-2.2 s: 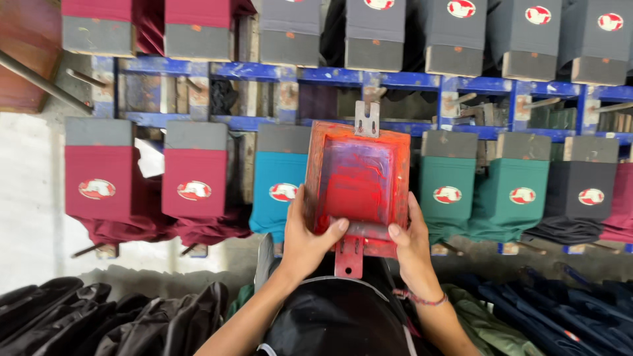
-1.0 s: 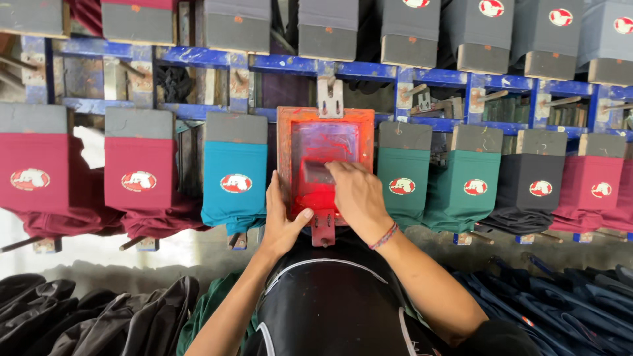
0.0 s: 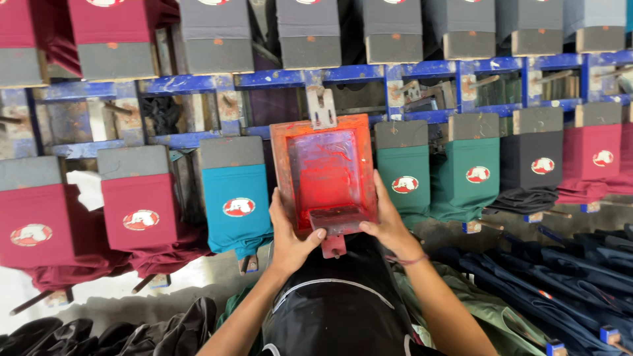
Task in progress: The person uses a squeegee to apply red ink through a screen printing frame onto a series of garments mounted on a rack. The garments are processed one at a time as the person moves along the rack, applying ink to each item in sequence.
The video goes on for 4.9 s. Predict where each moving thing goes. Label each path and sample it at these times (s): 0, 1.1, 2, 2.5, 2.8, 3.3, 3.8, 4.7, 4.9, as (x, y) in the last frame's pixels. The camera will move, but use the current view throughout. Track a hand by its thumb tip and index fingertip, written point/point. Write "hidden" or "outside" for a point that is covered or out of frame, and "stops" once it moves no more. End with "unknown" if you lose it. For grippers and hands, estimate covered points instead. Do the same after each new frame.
orange wooden screen printing frame: (323, 176) (419, 168) (417, 165) (417, 166) (417, 168) (505, 163) (501, 160) stops
small ink-stained squeegee: (337, 220) (433, 206) (423, 201) (427, 207) (428, 209) (517, 190) (511, 196) (506, 197) (512, 195)
left hand: (325, 234)/(273, 189) (424, 213)/(366, 179) (416, 212)/(364, 176) (427, 217)/(363, 174) (420, 219)/(365, 180) (521, 189)/(447, 169) (514, 199)/(448, 170) stops
right hand: (354, 227)/(373, 171) (459, 205)/(454, 161) (433, 201)/(417, 197) (421, 239)/(433, 170) (447, 212)/(460, 158) (537, 180)/(536, 152) (541, 194)/(530, 150) (518, 202)/(501, 194) (529, 231)/(531, 153)

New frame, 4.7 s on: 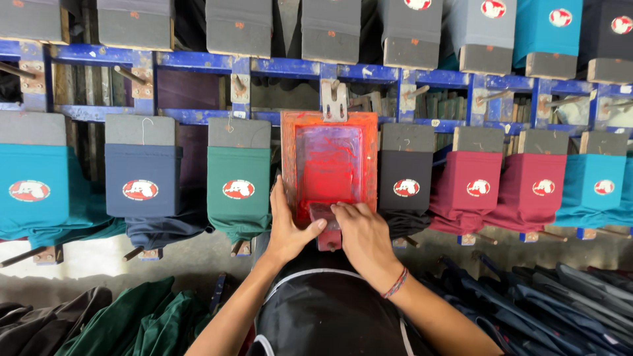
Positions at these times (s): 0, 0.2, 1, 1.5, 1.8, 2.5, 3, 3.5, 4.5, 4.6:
orange wooden screen printing frame: (329, 170) (328, 170) (426, 173) (418, 172) (419, 172) (419, 171) (503, 184) (511, 175) (507, 171) (505, 172)
small ink-stained squeegee: (334, 215) (337, 213) (434, 203) (423, 211) (417, 204) (426, 212) (508, 215) (516, 211) stops
left hand: (327, 225)/(277, 174) (327, 221)/(278, 173) (425, 194)/(370, 172) (406, 209)/(365, 176) (414, 209)/(366, 174) (418, 221)/(365, 175) (522, 208)/(445, 174) (516, 209)/(455, 177) (515, 218)/(453, 173) (514, 218)/(453, 174)
right hand: (345, 222)/(331, 210) (329, 255)/(364, 169) (459, 193)/(464, 164) (448, 210)/(460, 169) (428, 211)/(420, 205) (449, 218)/(466, 170) (542, 208)/(536, 182) (549, 210)/(543, 168) (508, 237)/(510, 190) (522, 235)/(539, 177)

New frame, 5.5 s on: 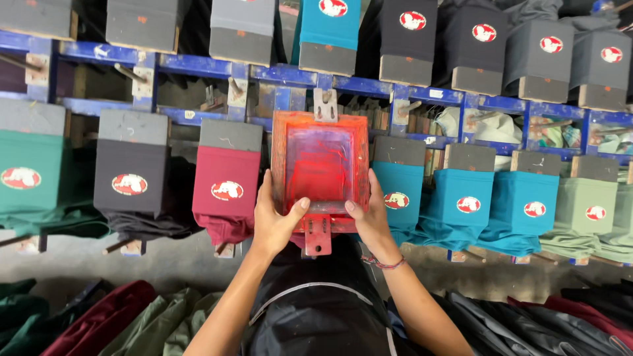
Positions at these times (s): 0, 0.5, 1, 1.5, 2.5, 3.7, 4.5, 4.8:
orange wooden screen printing frame: (319, 172) (318, 178) (317, 178) (313, 177) (411, 189) (411, 185) (493, 199) (497, 199)
small ink-stained squeegee: (324, 207) (321, 220) (317, 215) (315, 221) (419, 221) (409, 226) (500, 233) (502, 230)
left hand: (310, 203)/(268, 172) (305, 223)/(264, 177) (305, 221)/(266, 179) (307, 227)/(263, 177) (415, 214)/(358, 185) (410, 235)/(357, 185) (517, 220)/(447, 184) (507, 223)/(442, 195)
right hand: (343, 204)/(369, 168) (343, 226)/(372, 179) (317, 239)/(311, 207) (324, 233)/(312, 216) (447, 215)/(450, 186) (418, 233)/(407, 222) (529, 223)/(527, 199) (530, 220)/(526, 190)

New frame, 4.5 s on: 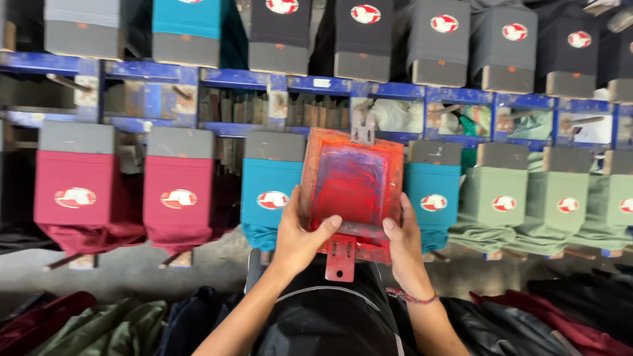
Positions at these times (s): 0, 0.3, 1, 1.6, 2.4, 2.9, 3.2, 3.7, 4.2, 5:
orange wooden screen printing frame: (350, 194) (363, 193) (363, 187) stops
small ink-stained squeegee: (356, 230) (369, 226) (371, 228) (374, 221) (378, 188) (386, 201) (360, 193) (361, 219) (363, 228) (365, 227)
left hand: (354, 216)/(307, 179) (357, 219)/(308, 191) (361, 231)/(309, 189) (361, 223)/(311, 188) (340, 213)/(311, 184) (335, 213)/(312, 186) (326, 212)/(312, 187) (315, 215)/(312, 195) (322, 214)/(312, 195) (359, 240)/(309, 190)
right hand: (383, 218)/(401, 192) (394, 215)/(408, 182) (404, 224)/(411, 177) (405, 214)/(411, 170) (383, 200)/(385, 191) (379, 214)/(393, 200) (367, 209)/(370, 199) (367, 215)/(359, 221) (379, 231)/(357, 222) (379, 233)/(360, 222)

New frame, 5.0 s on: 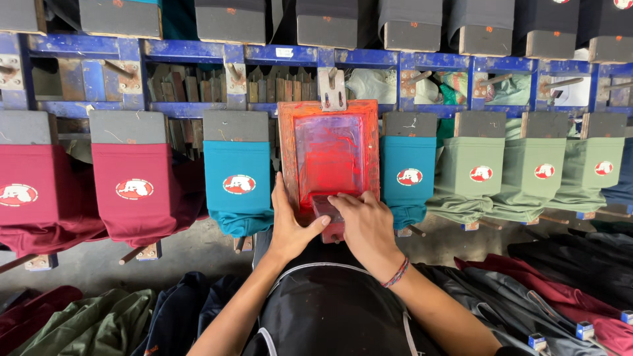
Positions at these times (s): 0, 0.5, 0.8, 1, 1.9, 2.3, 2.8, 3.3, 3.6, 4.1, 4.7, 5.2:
orange wooden screen printing frame: (329, 162) (333, 162) (403, 179) (428, 165) (425, 165) (421, 162) (474, 167) (506, 155) (499, 161) (503, 161) (510, 160) (593, 158)
small ink-stained squeegee: (336, 208) (343, 207) (413, 220) (439, 195) (421, 178) (427, 201) (483, 214) (512, 188) (506, 198) (496, 173) (517, 196) (601, 182)
left hand: (329, 222)/(276, 172) (331, 217)/(280, 176) (395, 219)/(339, 186) (437, 194)/(371, 169) (421, 210)/(371, 173) (424, 214)/(369, 172) (469, 212)/(412, 173) (518, 185)/(455, 162) (503, 201)/(451, 171) (506, 211)/(451, 170) (512, 206)/(459, 167) (623, 176)/(538, 156)
right hand: (351, 213)/(331, 203) (364, 209)/(382, 154) (448, 215)/(442, 173) (467, 184)/(463, 156) (430, 188)/(422, 182) (433, 218)/(424, 191) (528, 209)/(510, 166) (539, 182)/(536, 147) (528, 198)/(532, 155) (506, 178)/(491, 167) (542, 197)/(539, 152) (625, 173)/(607, 147)

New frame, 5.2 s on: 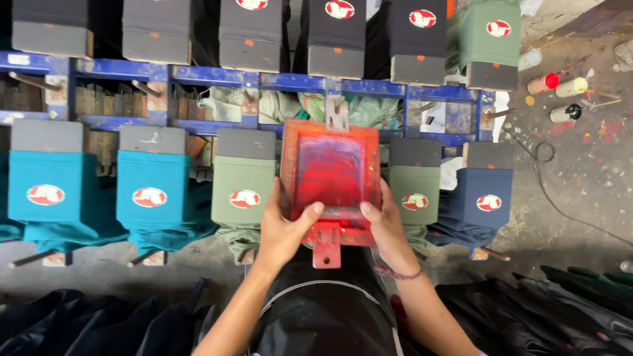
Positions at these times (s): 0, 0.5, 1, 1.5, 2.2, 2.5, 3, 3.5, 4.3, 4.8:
orange wooden screen printing frame: (329, 184) (336, 185) (335, 185) (335, 185) (433, 188) (432, 188) (430, 191) (428, 185) (427, 189) (517, 194)
small ink-stained squeegee: (338, 213) (339, 221) (336, 191) (342, 227) (444, 213) (438, 224) (439, 229) (428, 218) (435, 226) (525, 224)
left hand: (325, 205)/(278, 178) (330, 226)/(282, 187) (328, 233)/(283, 186) (329, 238)/(283, 187) (440, 205)/(377, 179) (430, 225)/(377, 190) (434, 233)/(376, 193) (430, 223)/(375, 185) (429, 235)/(377, 193) (534, 219)/(457, 189)
right hand: (357, 203)/(375, 174) (362, 225)/(382, 183) (346, 202)/(333, 188) (347, 245)/(388, 176) (461, 200)/(464, 173) (462, 223)/(469, 179) (469, 228)/(469, 183) (433, 236)/(426, 216) (456, 234)/(468, 187) (558, 213)/(545, 185)

